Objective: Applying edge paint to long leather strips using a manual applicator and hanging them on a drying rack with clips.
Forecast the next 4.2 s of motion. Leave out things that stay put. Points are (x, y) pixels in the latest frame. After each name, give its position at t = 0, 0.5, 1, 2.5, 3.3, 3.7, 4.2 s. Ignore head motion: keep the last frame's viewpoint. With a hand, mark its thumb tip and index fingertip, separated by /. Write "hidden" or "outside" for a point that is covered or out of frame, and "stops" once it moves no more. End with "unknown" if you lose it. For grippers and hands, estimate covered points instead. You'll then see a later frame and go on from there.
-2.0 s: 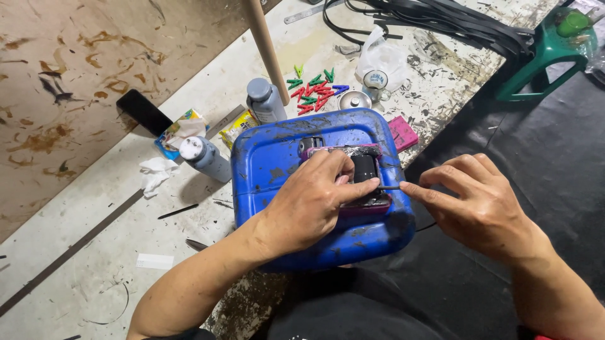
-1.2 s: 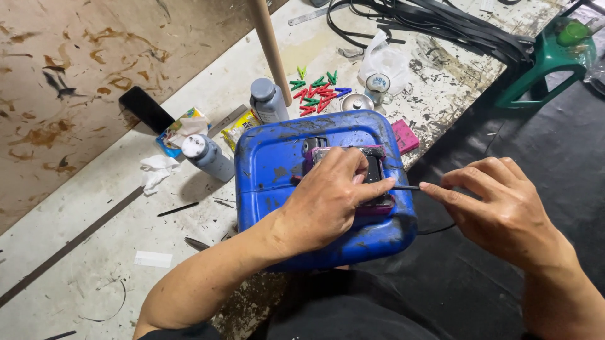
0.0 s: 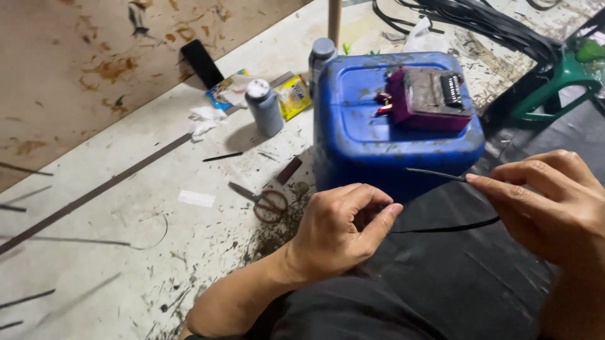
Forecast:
long black leather strip: (454, 228) outside outside outside outside outside hidden
left hand: (397, 207)/(388, 209) outside outside outside outside outside unknown
right hand: (482, 196)/(468, 180) (308, 304)/(288, 306) outside (227, 282)/(226, 259) (230, 279)/(232, 258) (225, 282)/(234, 262) (220, 289)/(232, 265)

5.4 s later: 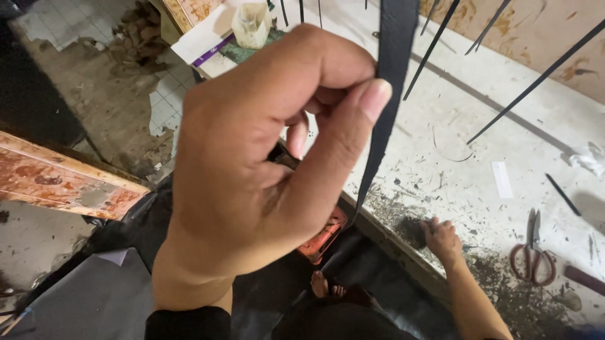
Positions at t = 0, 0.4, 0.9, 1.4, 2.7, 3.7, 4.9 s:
long black leather strip: (384, 127) (456, 115) (535, 132) (441, 241) (475, 79) outside hidden
left hand: (350, 126)/(345, 146) (419, 21)/(408, 67) unknown
right hand: (421, 222)/(434, 218) (420, 228)/(433, 219) (421, 230)/(432, 223) (391, 220)/(446, 216) (442, 179)/(446, 194) outside outside

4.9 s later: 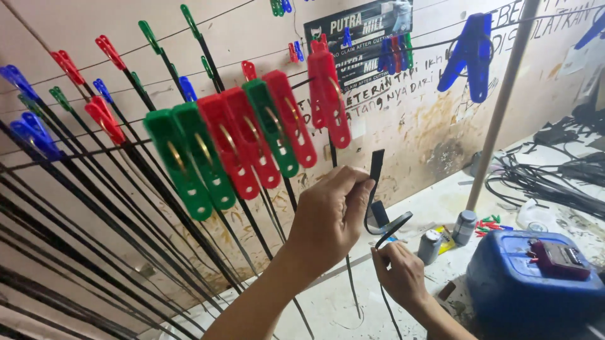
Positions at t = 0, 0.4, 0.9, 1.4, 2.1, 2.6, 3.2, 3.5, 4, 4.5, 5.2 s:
long black leather strip: (392, 227) (397, 218) (380, 190) (380, 191) (368, 191) (373, 189) (376, 189) (373, 191) (367, 136) (357, 192) (357, 192)
blue plastic clothes clip: hidden (385, 54) (385, 54) (378, 53) (372, 43) (371, 45) (369, 52) (368, 55) (368, 48) hidden hidden
left hand: (367, 186)/(368, 187) (380, 133)/(382, 138) (377, 113)/(378, 116) (371, 104)/(371, 112) (363, 99)/(368, 107) (363, 96)/(368, 112) (363, 92)/(366, 92) (361, 92)/(368, 99) (385, 164)/(382, 153) (352, 235)/(353, 228) (323, 278)/(326, 266)
right hand: (375, 249)/(384, 260) (376, 245)/(387, 254) (406, 125)/(421, 105) (377, 54)/(375, 46) (364, 64)/(358, 25) (369, 29)/(360, 22) (366, 33)/(359, 27) (365, 35)/(358, 25) (401, 52)/(399, 37) (391, 227)/(389, 229) (388, 321)/(385, 317)

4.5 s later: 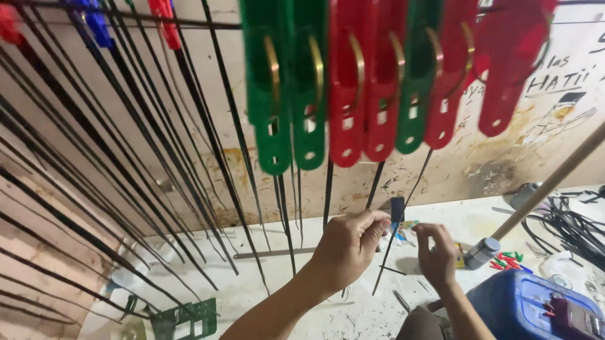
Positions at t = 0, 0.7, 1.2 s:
left hand: (386, 226)/(389, 218) (340, 257)/(346, 246) (331, 273)/(338, 260)
right hand: (419, 228)/(417, 230) (375, 311)/(374, 307) (392, 323)/(393, 316)

